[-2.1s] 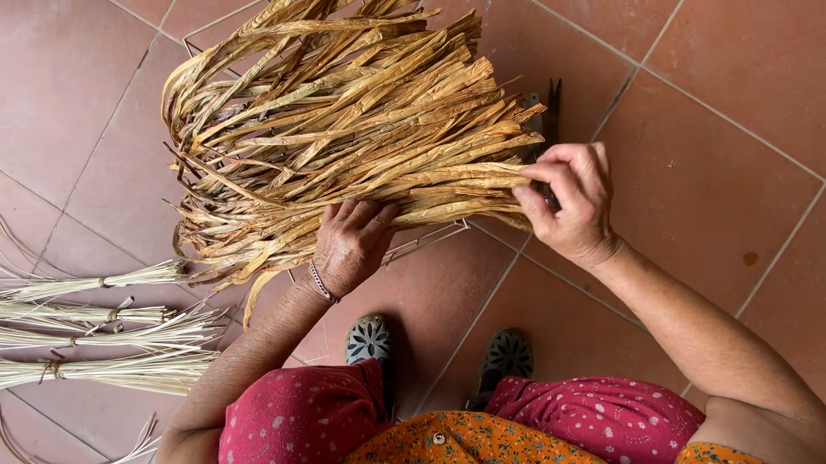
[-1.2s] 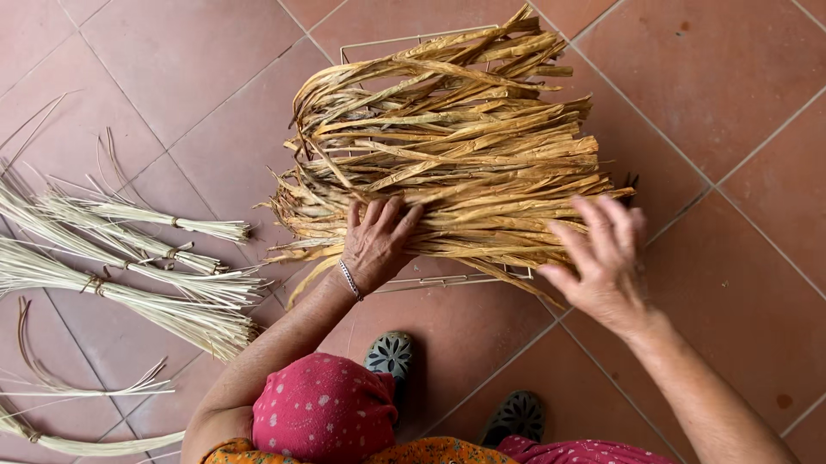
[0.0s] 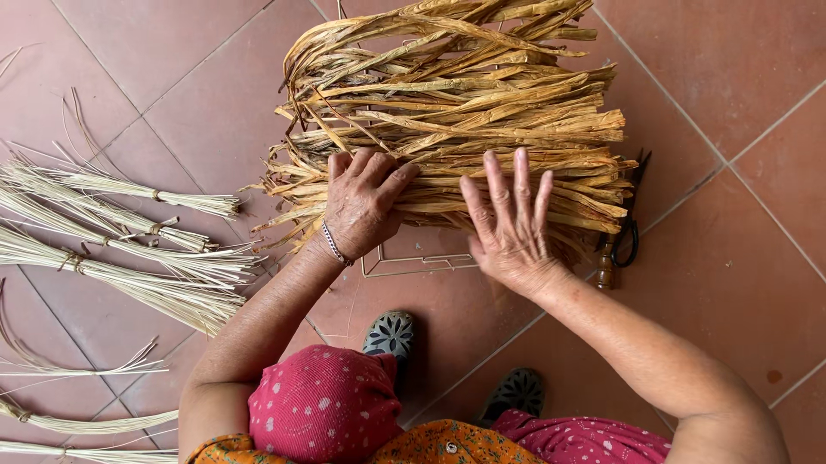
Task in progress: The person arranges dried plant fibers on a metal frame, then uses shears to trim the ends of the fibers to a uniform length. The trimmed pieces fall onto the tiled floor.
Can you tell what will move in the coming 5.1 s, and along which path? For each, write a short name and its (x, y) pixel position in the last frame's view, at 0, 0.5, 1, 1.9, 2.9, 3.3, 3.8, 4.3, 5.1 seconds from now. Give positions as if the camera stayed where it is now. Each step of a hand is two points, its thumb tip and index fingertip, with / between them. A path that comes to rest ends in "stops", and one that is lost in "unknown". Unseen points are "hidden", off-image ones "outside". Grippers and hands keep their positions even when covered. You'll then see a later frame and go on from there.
pile of golden dried plant fibers: (449, 122) (451, 122) (457, 135) (453, 136) (454, 135) (450, 137) (449, 136) (456, 133) (461, 138)
left hand: (400, 199)/(415, 164) (384, 225)/(401, 176) (397, 272)/(411, 207) (492, 129)/(468, 111) (490, 52)/(467, 31) (450, 69)/(458, 29) (446, 41)/outside (379, 188)/(371, 146) (377, 202)/(379, 164)
right hand: (475, 234)/(471, 177) (531, 249)/(546, 178) (550, 253)/(560, 222) (551, 232)/(562, 212) (552, 234)/(562, 211) (552, 233)/(562, 210) (551, 229)/(560, 209) (564, 225)/(570, 209) (667, 176)/(670, 166)

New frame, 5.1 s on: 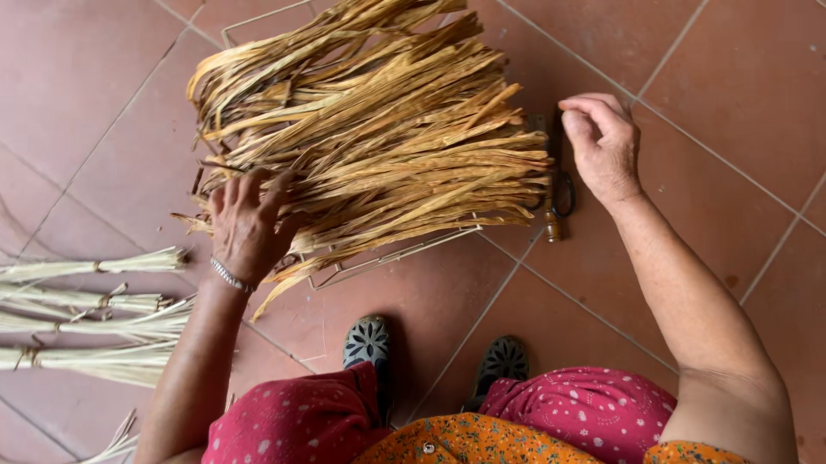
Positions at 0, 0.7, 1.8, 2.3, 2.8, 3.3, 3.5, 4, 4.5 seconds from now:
black-handled metal shears: (559, 174) (559, 154) (587, 152) (552, 150) (567, 129) (573, 116) (594, 137) (580, 204) (578, 207)
wooden-handled knife: (550, 200) (544, 180) (585, 171) (555, 179) (561, 159) (564, 149) (581, 168) (567, 233) (568, 237)
left hand: (305, 215)/(294, 179) (388, 244)/(394, 216) (326, 161)/(332, 143) (410, 160)/(400, 113) (414, 82)/(404, 63) (420, 87)/(416, 52) (411, 79)/(413, 38) (440, 221)/(442, 152) (427, 176)/(443, 139)
right hand: (565, 123)/(565, 113) (537, 198)/(558, 178) (585, 177)/(602, 154) (558, 180)/(555, 164) (560, 163)/(557, 135) (566, 146)/(560, 133) (585, 166)/(581, 156) (568, 232)/(556, 215) (571, 241)/(563, 222)

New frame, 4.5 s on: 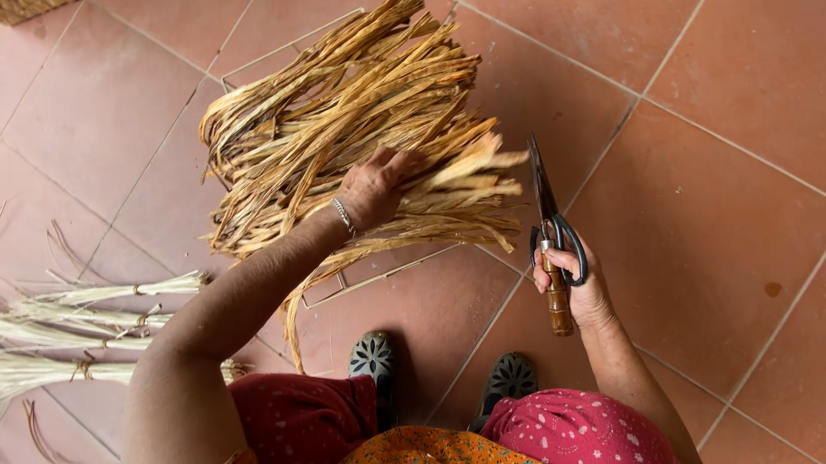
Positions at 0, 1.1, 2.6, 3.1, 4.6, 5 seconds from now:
pile of golden dried plant fibers: (355, 144) (384, 65) stops
black-handled metal shears: (550, 217) (571, 232) (639, 189) (384, 209) (264, 173) (254, 167)
wooden-handled knife: (549, 247) (543, 240) (440, 276) stops
left hand: (408, 192)/(420, 155) (218, 269)/(218, 271) (404, 201)/(401, 192) (230, 188)/(237, 183) (222, 141)/(229, 140) (229, 143)/(235, 146)
right hand: (553, 252)/(548, 231) (576, 261)/(586, 229) (658, 219)/(621, 209) (383, 214)/(385, 210) (245, 158)/(271, 183) (234, 152)/(264, 182)

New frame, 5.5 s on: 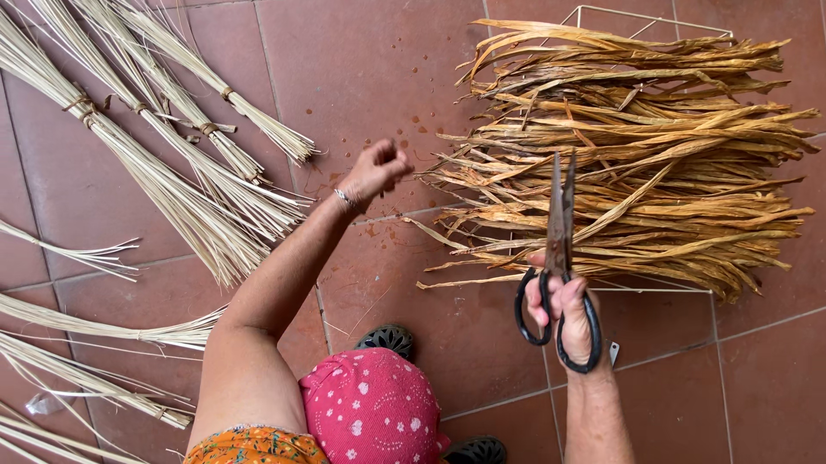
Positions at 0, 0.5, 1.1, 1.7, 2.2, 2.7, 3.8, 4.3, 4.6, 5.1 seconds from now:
black-handled metal shears: (559, 268) (489, 298) (482, 296) (462, 294) (467, 291) (469, 301) (456, 270) (460, 291) (513, 283) (510, 304)
bunch of short brown fiber tips: hidden hidden (412, 211) (411, 221) (408, 221) (439, 195) (401, 227) (383, 197) hidden hidden
left hand: (408, 162)/(405, 161) (447, 211)/(445, 220) (427, 201)/(426, 200) (424, 202)/(423, 211) (425, 209)/(421, 213) (449, 191)/(449, 194) (407, 217)/(406, 219) (397, 190)/(393, 190) (451, 200)/(467, 187) (439, 185)/(447, 170)
right hand: (581, 281)/(530, 259) (497, 298)/(472, 304) (479, 301)/(464, 301) (465, 301)/(450, 296) (461, 295)/(450, 301) (458, 308)/(456, 309) (445, 276)/(447, 272) (456, 303)/(450, 293) (531, 291)/(484, 285) (534, 308)/(483, 304)

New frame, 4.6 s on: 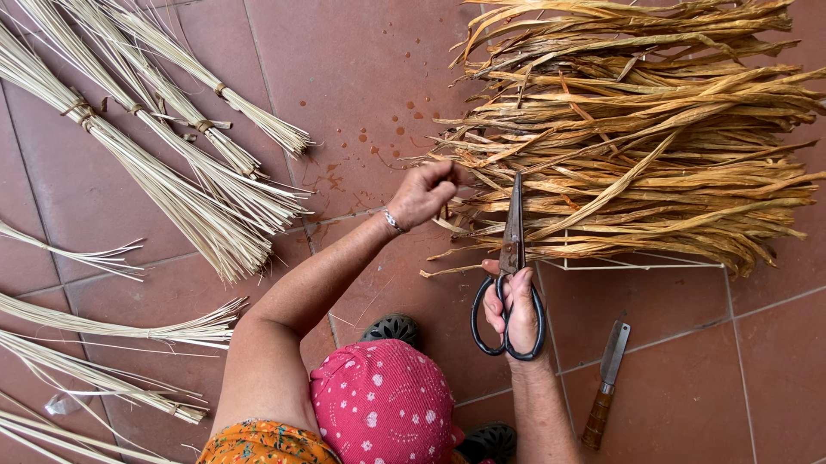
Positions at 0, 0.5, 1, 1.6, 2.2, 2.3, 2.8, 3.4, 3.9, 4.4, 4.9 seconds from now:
black-handled metal shears: (512, 264) (511, 286) (507, 286) (494, 277) (489, 268) (491, 268) (493, 265) (494, 257) (518, 281) (525, 348) (539, 335)
bunch of short brown fiber tips: hidden hidden hidden (466, 166) (462, 170) (457, 169) (460, 150) (456, 165) (366, 127) (352, 144) (352, 144)
left hand: (448, 184)/(464, 169) (435, 169)/(443, 153) (486, 172)/(485, 169) (486, 173)/(483, 176) (478, 176)/(477, 181) (473, 171)/(473, 175) (483, 153)/(487, 156) (483, 170)/(479, 174) (364, 125)/(361, 115) (445, 223)/(439, 220) (494, 255)/(492, 261)
right hand: (531, 271)/(484, 267) (535, 289)/(484, 287) (523, 293)/(483, 288) (510, 287)/(472, 277) (495, 272)/(467, 273) (492, 274)/(467, 275) (501, 275)/(473, 264) (494, 261)/(472, 263) (511, 297)/(498, 282) (524, 364)/(521, 336) (544, 346)/(525, 333)

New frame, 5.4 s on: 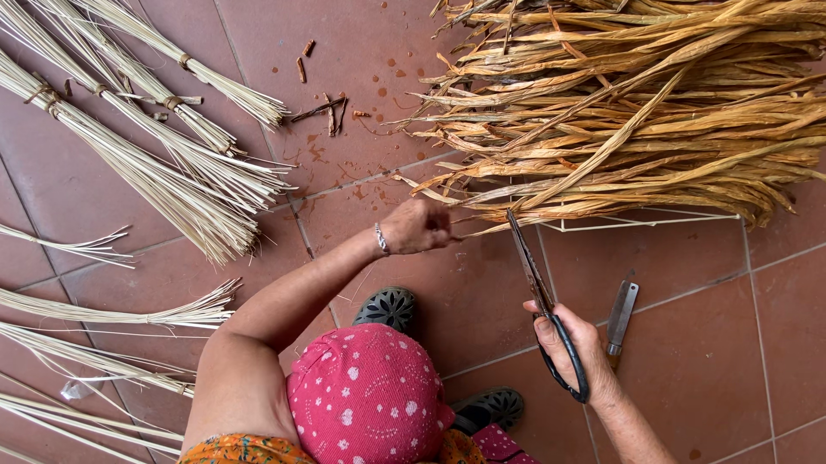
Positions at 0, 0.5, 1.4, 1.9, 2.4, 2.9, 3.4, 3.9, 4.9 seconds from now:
black-handled metal shears: (545, 307) (539, 310) (528, 321) (527, 322) (515, 322) (499, 318) (465, 305) (474, 306) (491, 275)
left hand: (444, 231)/(442, 232) (440, 243)/(445, 236) (471, 238)/(470, 228) (441, 246)/(443, 242) (443, 205)/(439, 184) (429, 209)/(429, 205) (416, 230)/(413, 234) (416, 223)/(413, 228) (456, 163)/(453, 160)
right hand: (538, 322)/(531, 306) (535, 321)/(527, 311) (525, 337)/(520, 314) (516, 332)/(513, 322) (505, 340)/(509, 326) (494, 335)/(491, 316) (469, 308)/(450, 309) (469, 310)/(456, 317) (495, 287)/(474, 274)

